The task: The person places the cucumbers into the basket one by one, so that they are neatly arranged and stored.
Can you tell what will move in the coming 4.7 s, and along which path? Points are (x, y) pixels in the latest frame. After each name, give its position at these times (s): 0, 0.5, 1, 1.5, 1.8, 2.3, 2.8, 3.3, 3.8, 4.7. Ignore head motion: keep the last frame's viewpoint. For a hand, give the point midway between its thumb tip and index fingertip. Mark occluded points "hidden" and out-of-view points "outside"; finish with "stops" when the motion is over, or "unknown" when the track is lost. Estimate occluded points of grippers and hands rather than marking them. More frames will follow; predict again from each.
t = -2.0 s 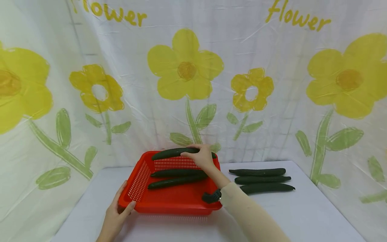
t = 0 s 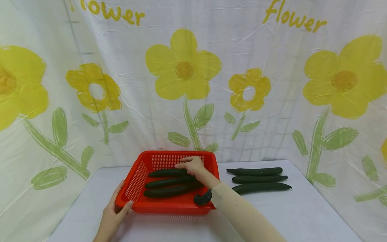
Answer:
right hand: (174, 163) (173, 160) (176, 158) (200, 158) (216, 162) (239, 170) (255, 174) (261, 180) (258, 187) (257, 188)

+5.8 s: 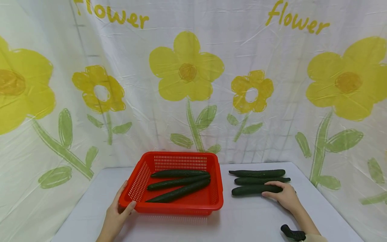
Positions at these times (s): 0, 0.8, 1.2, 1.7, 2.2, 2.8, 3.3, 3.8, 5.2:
dark green cucumber: (263, 189) (263, 180) (264, 174) (258, 173) (234, 168) (209, 157) (189, 151) (182, 153) (177, 171)
right hand: (260, 188) (264, 180) (267, 174) (260, 174) (235, 168) (207, 157) (188, 151) (180, 153) (177, 168)

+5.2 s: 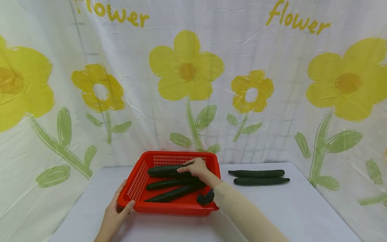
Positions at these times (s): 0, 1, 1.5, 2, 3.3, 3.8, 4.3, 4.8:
right hand: (176, 168) (179, 160) (180, 157) (192, 162) (238, 171) (258, 174) (261, 177) (259, 184)

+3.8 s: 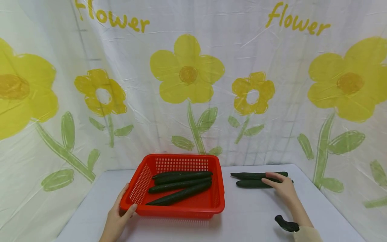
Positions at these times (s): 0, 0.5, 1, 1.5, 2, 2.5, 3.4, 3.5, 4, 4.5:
dark green cucumber: (261, 184) (262, 184) (265, 185) (264, 185) (264, 180) (263, 173) (235, 170) (230, 168) (210, 160) (195, 154)
right hand: (261, 176) (264, 179) (262, 186) (262, 186) (261, 181) (263, 173) (236, 171) (231, 170) (212, 161) (197, 154)

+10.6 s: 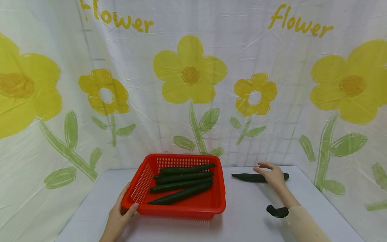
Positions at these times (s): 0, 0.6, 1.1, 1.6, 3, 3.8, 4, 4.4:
dark green cucumber: (259, 178) (259, 178) (259, 177) (258, 177) (249, 162) (223, 155) (213, 156) (197, 157)
right hand: (253, 166) (258, 173) (259, 178) (259, 179) (252, 163) (226, 156) (217, 157) (201, 156)

